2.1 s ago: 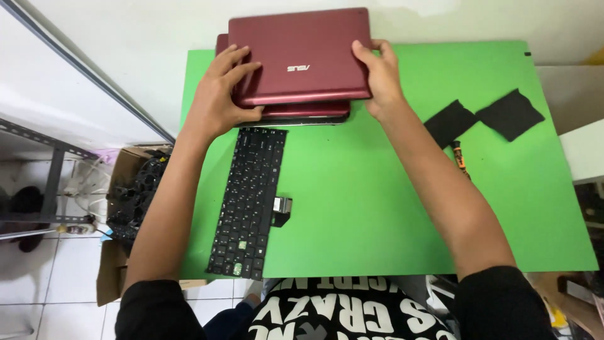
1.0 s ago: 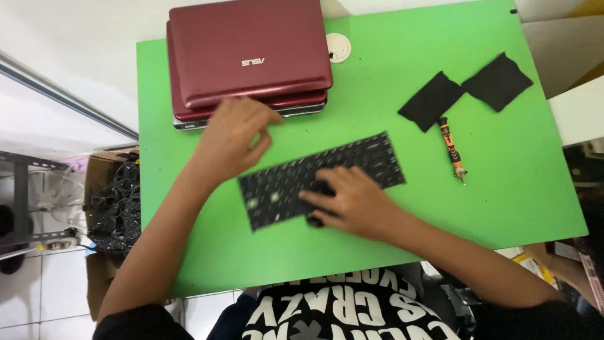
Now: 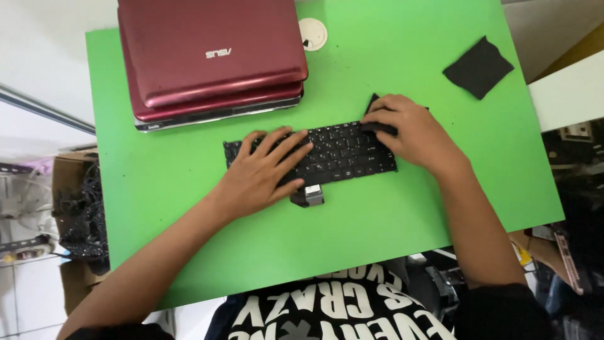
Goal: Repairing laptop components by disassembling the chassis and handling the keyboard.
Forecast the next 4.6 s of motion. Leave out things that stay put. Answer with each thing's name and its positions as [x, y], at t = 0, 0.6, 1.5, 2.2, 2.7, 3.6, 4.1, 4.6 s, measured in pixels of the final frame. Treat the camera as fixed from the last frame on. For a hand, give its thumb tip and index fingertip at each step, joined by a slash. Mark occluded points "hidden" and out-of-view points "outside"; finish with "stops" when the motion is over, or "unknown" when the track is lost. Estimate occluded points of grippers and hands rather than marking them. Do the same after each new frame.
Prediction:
black laptop keyboard: [311, 159] [302, 157] [299, 156] stops
black cloth: [382, 121] [384, 124] [384, 139] [393, 141] [392, 123] [385, 141] [394, 165] [396, 132]
left hand: [301, 179]/[310, 146] [336, 176]/[351, 147] [333, 176]/[350, 148] [332, 177]/[347, 148] [348, 166]/[337, 150] stops
right hand: [379, 135]/[368, 121] [374, 132]/[368, 115] [382, 145]/[377, 136] [382, 147]/[376, 134] [373, 130]/[372, 108] [372, 142]/[369, 135] [378, 172]/[377, 167] [375, 136]/[375, 127]

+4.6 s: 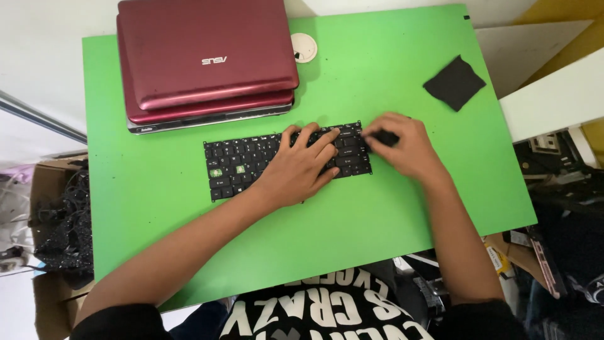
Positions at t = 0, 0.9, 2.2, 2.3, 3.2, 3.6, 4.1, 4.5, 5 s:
black laptop keyboard: [288, 161] [289, 161] [296, 153] [294, 153] [304, 168] [301, 166] [287, 154] [292, 154] [292, 155]
black cloth: [383, 138] [378, 145] [356, 148] [356, 142] [365, 117] [366, 121] [375, 131] stops
left hand: [338, 169]/[326, 158] [339, 168]/[326, 158] [299, 178]/[299, 139] [299, 176]/[299, 138] [308, 197]/[298, 152] [304, 195]/[298, 147] [283, 175]/[299, 143] [292, 177]/[303, 145] [293, 178]/[304, 145]
right hand: [364, 143]/[364, 135] [366, 149]/[362, 143] [350, 152]/[348, 146] [350, 144]/[349, 139] [361, 117]/[357, 113] [353, 123]/[351, 116] [362, 136]/[362, 128] [363, 131]/[361, 124] [364, 129]/[361, 122]

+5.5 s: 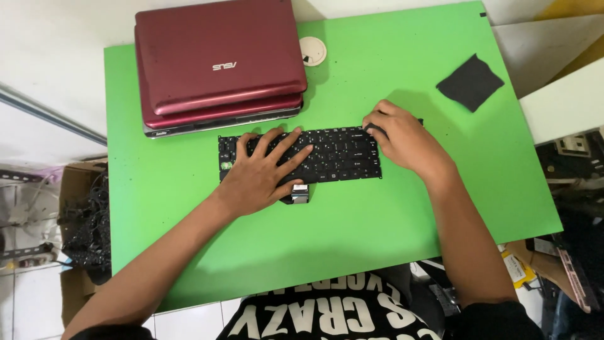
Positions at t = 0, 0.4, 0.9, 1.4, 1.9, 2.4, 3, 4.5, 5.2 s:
black laptop keyboard: [299, 157] [298, 158] [302, 162] [317, 154] [318, 152] [312, 158] [314, 162] [328, 158] [321, 158]
black cloth: [376, 129] [361, 130] [367, 137] [367, 137] [365, 132] [357, 137] [332, 140] [306, 150] [257, 158]
left hand: [300, 181]/[312, 147] [299, 183]/[311, 150] [302, 188]/[314, 153] [315, 181]/[318, 135] [314, 178]/[303, 137] [313, 184]/[304, 144] [313, 187]/[306, 149] [272, 196]/[264, 141] [269, 197]/[237, 126]
right hand: [372, 131]/[366, 129] [358, 133]/[352, 129] [361, 140]/[354, 136] [362, 138]/[355, 133] [360, 134]/[360, 131] [355, 137]/[348, 130] [329, 142]/[325, 135] [302, 153]/[297, 149] [258, 160]/[257, 157]

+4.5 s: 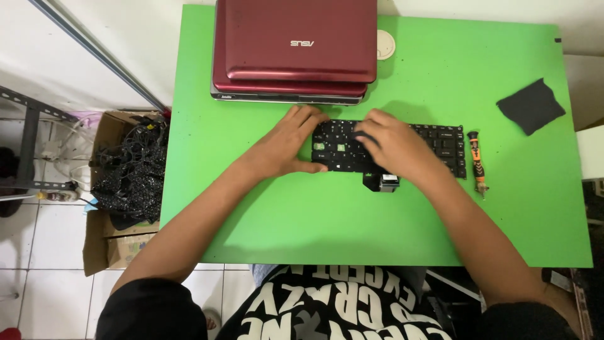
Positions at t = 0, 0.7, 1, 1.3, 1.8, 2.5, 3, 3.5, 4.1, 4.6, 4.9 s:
black cloth: [365, 137] [316, 135] [329, 133] [331, 126] [333, 151] [328, 163] [326, 164] [339, 158] [346, 165] [336, 155] [341, 151]
left hand: [324, 175]/[328, 121] [323, 175]/[310, 100] [322, 172]/[313, 104] [318, 179]/[317, 117] [313, 180]/[317, 130] [305, 170]/[317, 134] [316, 160]/[319, 136] [314, 160]/[320, 136] [319, 164]/[322, 135] stops
right hand: [361, 139]/[357, 134] [317, 138]/[315, 135] [327, 136]/[328, 132] [331, 129]/[332, 127] [335, 155]/[328, 148] [328, 166]/[324, 160] [332, 168]/[330, 160] [337, 159]/[334, 156] [343, 169]/[339, 164] [333, 156]/[331, 151] [337, 153]/[337, 150]

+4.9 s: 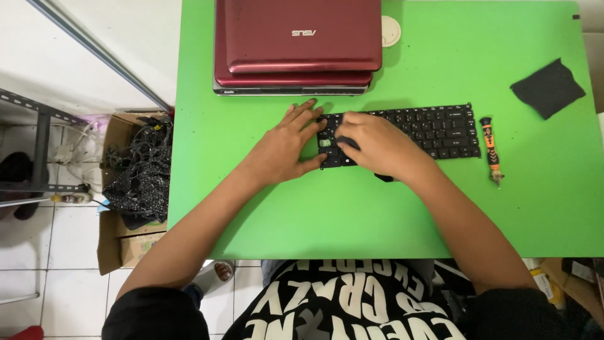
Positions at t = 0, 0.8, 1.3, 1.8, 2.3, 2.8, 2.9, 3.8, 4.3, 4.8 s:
black cloth: [347, 143] [347, 120] [347, 128] [338, 127] [337, 116] [335, 122] [335, 119] [341, 118] [355, 110] [351, 127]
right hand: [343, 145]/[343, 142] [343, 124]/[341, 116] [343, 138]/[339, 120] [336, 130]/[340, 127] [337, 123]/[332, 105] [335, 125]/[334, 120] [336, 121]/[333, 115] [339, 121]/[335, 113] [351, 115]/[349, 104] [349, 132]/[347, 128]

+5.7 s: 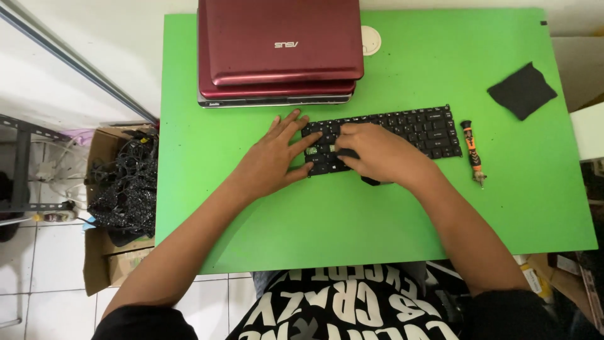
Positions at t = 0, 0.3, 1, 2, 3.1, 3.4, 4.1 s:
black cloth: [347, 153] [351, 147] [353, 155] [342, 130] [361, 156] [358, 151] [360, 145]
left hand: [312, 166]/[318, 137] [312, 165]/[318, 137] [312, 165]/[319, 137] [325, 174]/[322, 137] stops
right hand: [344, 158]/[339, 153] [347, 153]/[346, 147] [346, 161]/[342, 152] [336, 131]/[336, 124] [355, 162]/[352, 157] [353, 157]/[349, 150] [353, 148]/[349, 143]

